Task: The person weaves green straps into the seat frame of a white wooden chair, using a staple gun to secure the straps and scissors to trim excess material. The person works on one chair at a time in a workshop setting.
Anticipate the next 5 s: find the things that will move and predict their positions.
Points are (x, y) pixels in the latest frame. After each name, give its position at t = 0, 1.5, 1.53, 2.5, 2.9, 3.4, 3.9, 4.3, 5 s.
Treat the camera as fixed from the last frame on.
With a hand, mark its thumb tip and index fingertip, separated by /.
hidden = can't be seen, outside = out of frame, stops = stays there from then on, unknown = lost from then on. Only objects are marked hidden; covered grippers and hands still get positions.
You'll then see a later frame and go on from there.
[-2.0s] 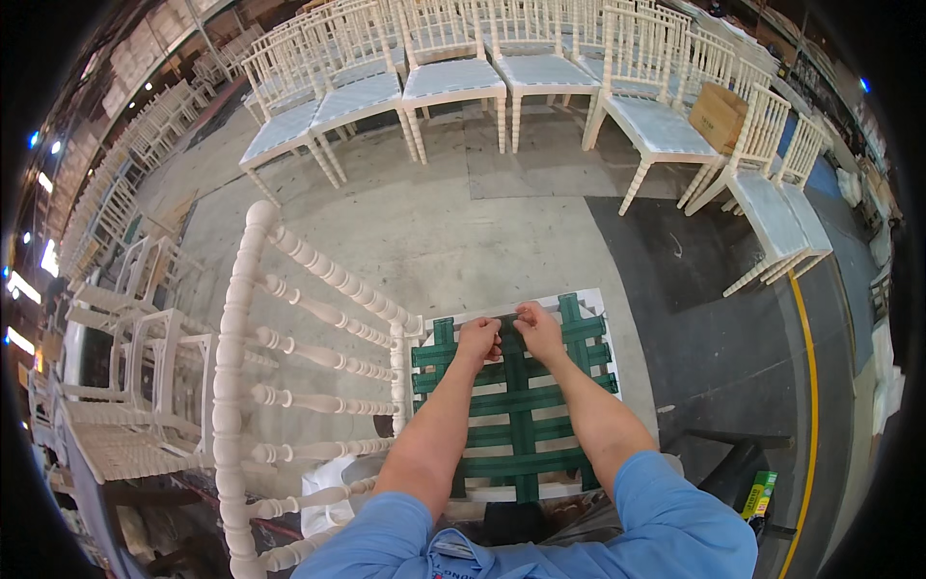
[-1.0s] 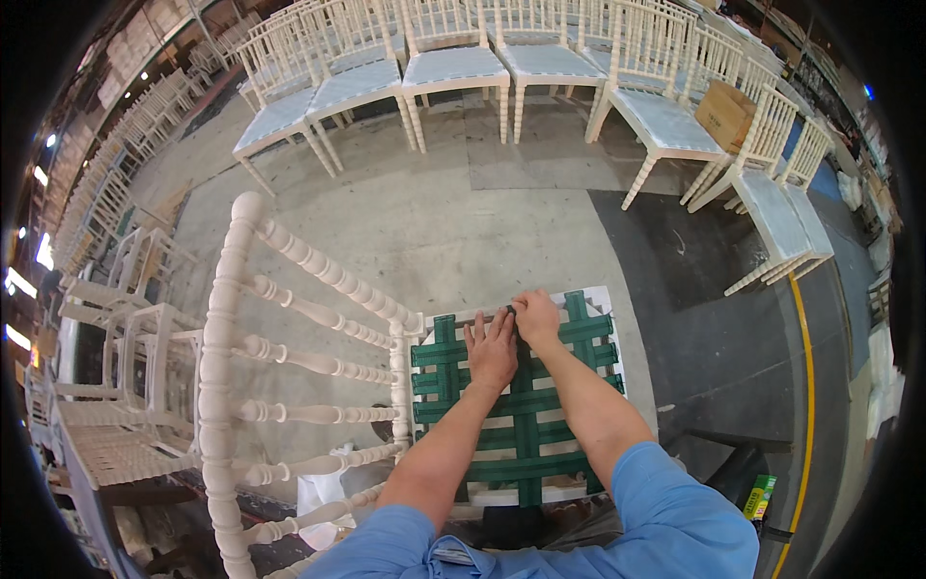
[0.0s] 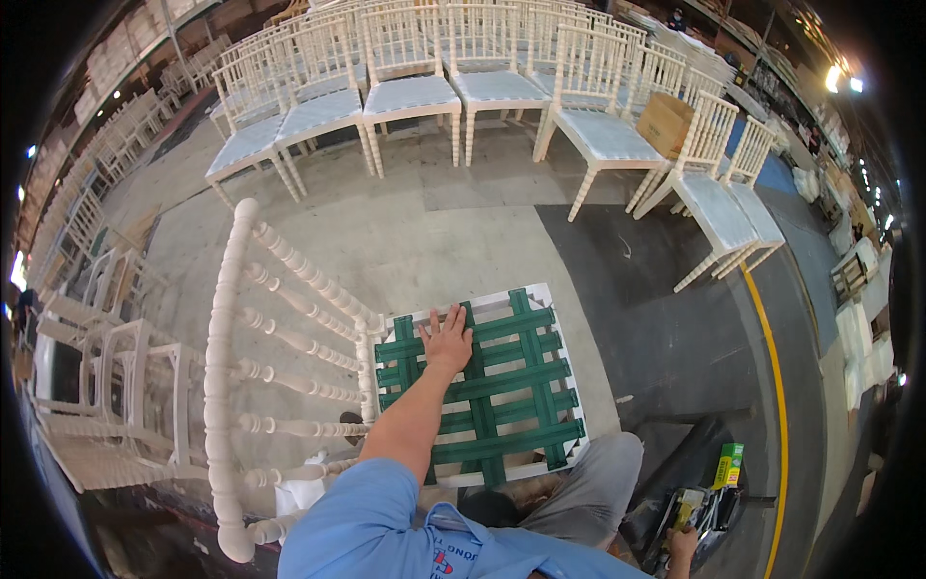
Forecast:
yellow pneumatic staple gun: (686, 511) (481, 314) (481, 314) (475, 320) (483, 318) (668, 406) (702, 515) (688, 506) (687, 516)
green webbing strap: (479, 398) (487, 398) (487, 398) (487, 401) (487, 402) (474, 394) (475, 449) (473, 408) (478, 413)
left hand: (471, 329)/(462, 304) (475, 332)/(466, 308) (474, 332)/(466, 308) (464, 334)/(463, 324) (465, 334)/(462, 326) (448, 321)/(442, 312) (478, 440)/(484, 449) (467, 445)/(471, 453) (490, 444)/(485, 440)
right hand: (670, 529)/(683, 526) (464, 300)/(473, 308) (464, 300)/(473, 308) (455, 306)/(465, 313) (463, 305)/(472, 311) (662, 394)/(665, 386) (713, 492)/(707, 491) (702, 494)/(705, 497) (598, 460)/(593, 445)

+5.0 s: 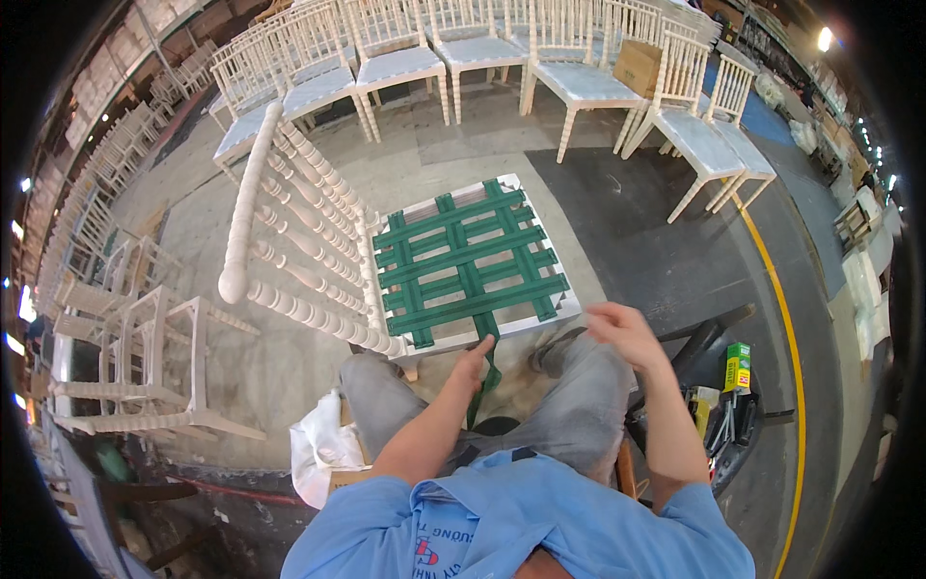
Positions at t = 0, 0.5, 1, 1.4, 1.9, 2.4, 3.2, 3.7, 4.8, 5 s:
yellow pneumatic staple gun: (702, 410) (702, 410) (702, 410) (702, 410) (702, 410) (702, 410) (640, 342) (517, 340) (551, 349) (544, 354)
green webbing strap: (479, 311) (480, 315) (474, 308) (481, 330) (468, 331) (454, 305) (490, 306) (496, 303) (499, 307) (483, 307)
left hand: (490, 331)/(487, 335) (507, 415)/(499, 413) (483, 351)/(500, 355) (467, 345)/(480, 339) (469, 344)/(483, 343) (473, 320)/(487, 323) (480, 324)/(494, 323) (475, 327)/(489, 327) (516, 370)/(516, 364) (504, 362)/(507, 348)
right hand: (591, 321)/(586, 311) (484, 362)/(491, 366) (492, 372)/(503, 369) (489, 360)/(498, 359) (504, 365)/(508, 363) (708, 392)/(712, 396) (633, 344)/(638, 335) (497, 335)/(509, 339) (533, 336)/(540, 342) (521, 340)/(528, 345)

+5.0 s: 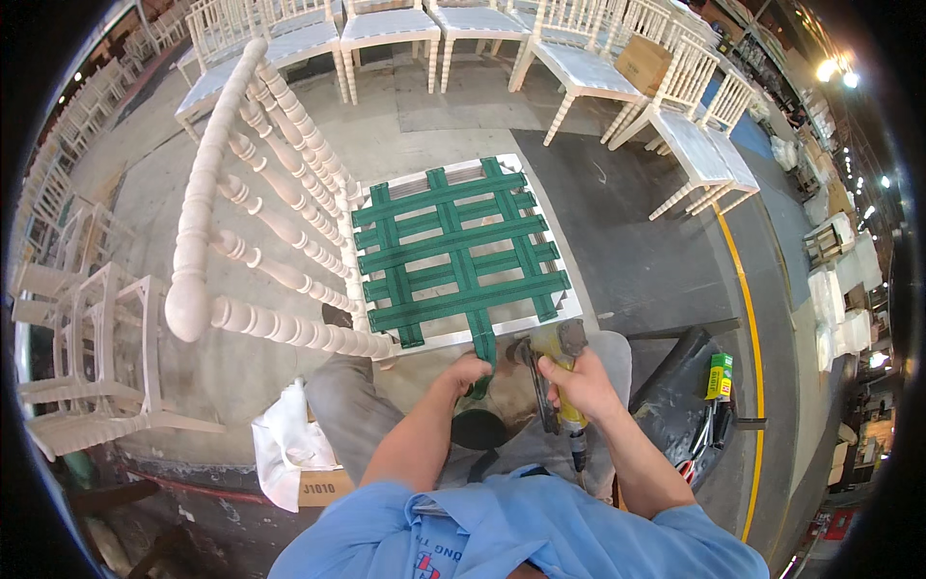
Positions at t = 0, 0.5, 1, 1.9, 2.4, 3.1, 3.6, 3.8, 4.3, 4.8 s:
yellow pneumatic staple gun: (564, 376) (540, 356) (526, 352) (703, 404) (693, 430) stops
red-handled scissors: (690, 463) (690, 463) (690, 463) (690, 463) (690, 463) (704, 499) (551, 336) (524, 341) hidden hidden
green webbing strap: (473, 304) (469, 290) (464, 284) (493, 308) (499, 313) (492, 300) (488, 286) (461, 261) (479, 263) (479, 263)
left hand: (497, 369)/(498, 352) (478, 310)/(487, 318) (478, 305)/(489, 316) (477, 342)/(483, 324) (471, 354)/(465, 331) (472, 328)/(476, 334) (470, 310)/(478, 316) (477, 326)/(480, 329) (498, 343)/(497, 335) (497, 343)/(493, 333)
right hand: (541, 359)/(544, 363) (517, 344)/(522, 347) (500, 341)/(511, 342) (699, 386)/(695, 391) (690, 438)/(682, 446) (698, 493)/(711, 481) (548, 354)/(545, 322) (532, 350)/(517, 327) (652, 339)/(666, 317) (667, 411)/(680, 404)

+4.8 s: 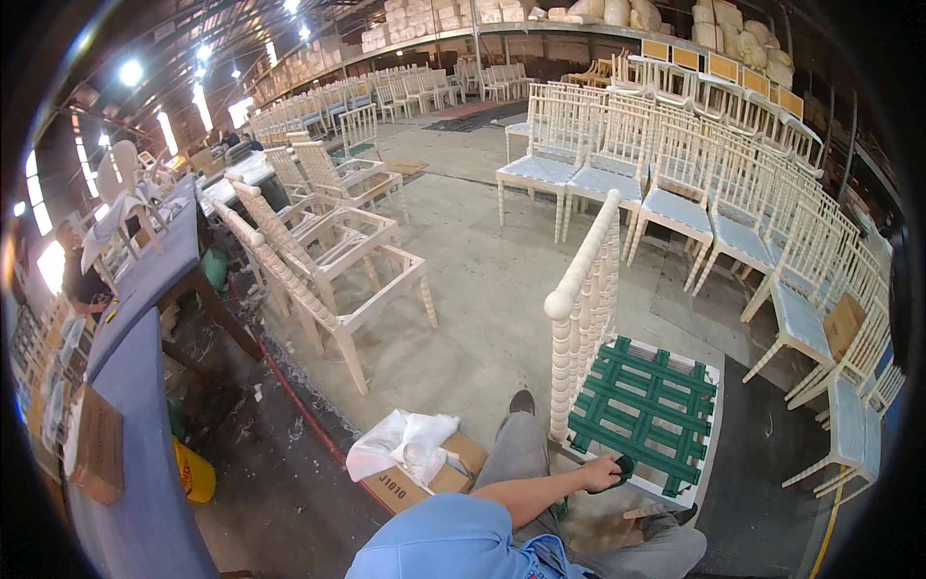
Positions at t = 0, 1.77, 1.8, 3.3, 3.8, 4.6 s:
green webbing strap: (621, 470) (606, 471) (603, 470) (609, 432) (621, 422) (613, 435)
left hand: (625, 480)/(625, 475) (608, 448)/(619, 451) (609, 447)/(619, 450) (613, 382)/(626, 387) (623, 393)/(618, 385) (637, 383)/(637, 382)
right hand: outside (624, 446)/(619, 453) (617, 447)/(612, 456) (631, 397)/(633, 400) (646, 388)/(648, 393) (648, 389)/(651, 385)

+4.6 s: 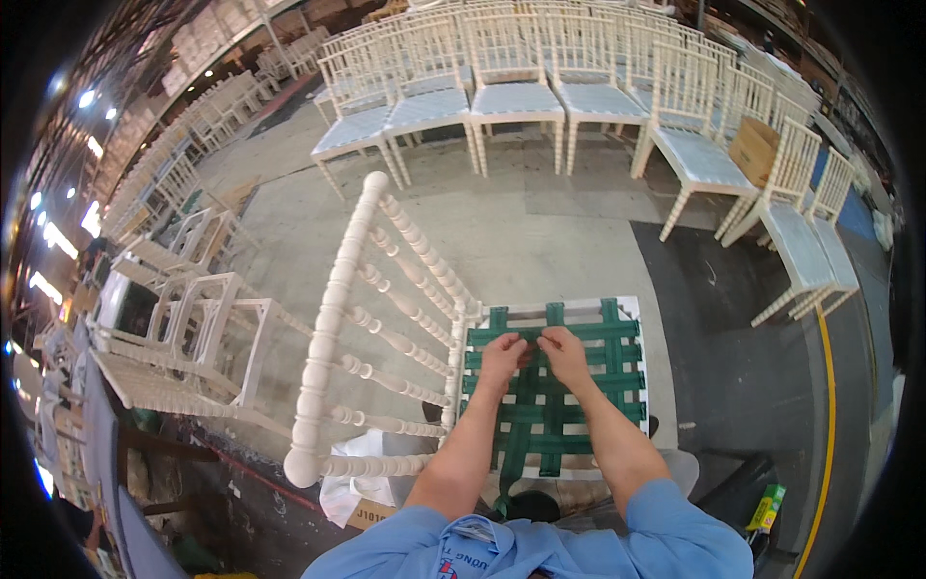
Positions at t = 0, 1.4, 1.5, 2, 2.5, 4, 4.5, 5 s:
yellow pneumatic staple gun: hidden hidden hidden hidden (714, 543) (550, 317) (541, 316) (536, 315)
green webbing strap: (522, 405) (522, 415) (522, 414) (524, 407) hidden (537, 398) (536, 393) (523, 368)
left hand: (524, 338)/(525, 334) (526, 335)/(523, 321) (528, 334)/(524, 316) (532, 332)/(525, 309) unknown
right hand: (538, 341)/(542, 332) (533, 308)/(534, 309) (530, 309)/(533, 307) (580, 303)/(582, 294) (720, 568)/(728, 569) (542, 297)/(548, 304) (531, 300)/(540, 309) (526, 296)/(533, 305)

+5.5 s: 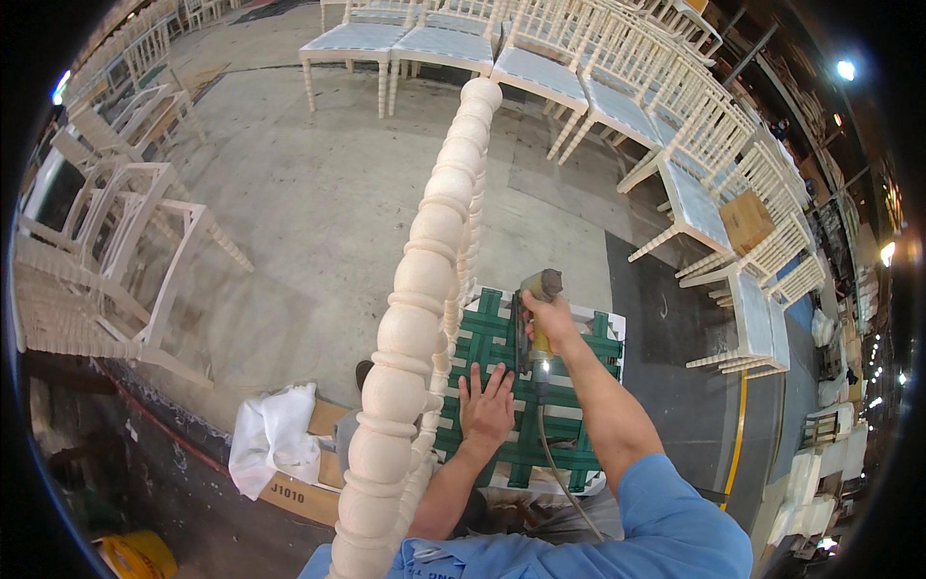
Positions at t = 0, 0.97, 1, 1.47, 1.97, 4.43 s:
yellow pneumatic staple gun: (540, 316) (590, 361) (602, 376) (677, 563) (642, 563) (637, 567)
green webbing strap: (503, 362) (507, 370) (506, 369) (498, 406) (472, 412) (503, 420)
left hand: (511, 395)/(511, 370) (509, 392)/(509, 369) (508, 391)/(507, 369) (487, 400)/(490, 392) (469, 443)/(450, 440) (499, 455)/(496, 451)
right hand: (523, 291)/(528, 301) (581, 334)/(580, 336) (592, 344)/(590, 345) (687, 540)/(682, 541) (659, 552)/(647, 556) unknown

